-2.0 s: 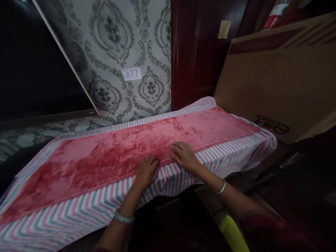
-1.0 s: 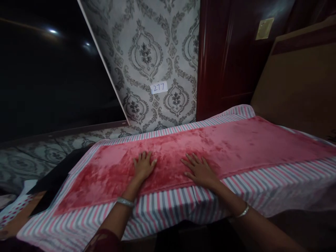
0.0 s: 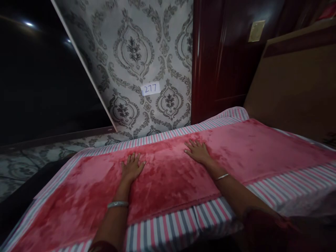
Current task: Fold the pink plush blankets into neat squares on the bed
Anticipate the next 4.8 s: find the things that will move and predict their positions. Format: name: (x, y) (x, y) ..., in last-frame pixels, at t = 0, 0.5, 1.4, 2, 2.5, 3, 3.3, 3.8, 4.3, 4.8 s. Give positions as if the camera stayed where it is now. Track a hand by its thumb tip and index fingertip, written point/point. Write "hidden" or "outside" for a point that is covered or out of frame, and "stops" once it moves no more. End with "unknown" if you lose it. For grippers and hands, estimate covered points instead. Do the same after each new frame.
left hand: (144, 161)/(139, 154) (159, 154)/(155, 148) (159, 154)/(154, 147) (159, 154)/(155, 147) (149, 152)/(144, 148) (131, 157)/(123, 154) (122, 157)/(115, 155) (103, 161)/(95, 159) (103, 162)/(97, 159) (161, 148)/(158, 143)

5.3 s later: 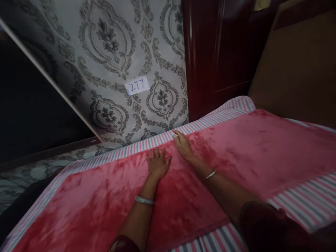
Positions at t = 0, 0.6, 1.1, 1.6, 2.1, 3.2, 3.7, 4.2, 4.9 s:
right hand: (175, 136)/(172, 129) (189, 145)/(188, 137) (213, 128)/(213, 123) (220, 129)/(220, 124) (236, 124)/(237, 119) (257, 117)/(257, 114) (273, 129)/(276, 121) (260, 149)/(262, 137) unknown

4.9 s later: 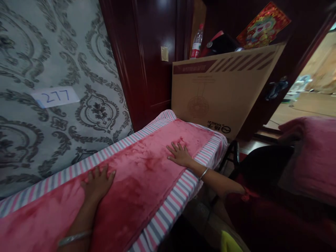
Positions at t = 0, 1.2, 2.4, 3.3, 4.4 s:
left hand: (112, 171)/(106, 166) (164, 169)/(155, 159) (46, 250)/(23, 240) outside outside

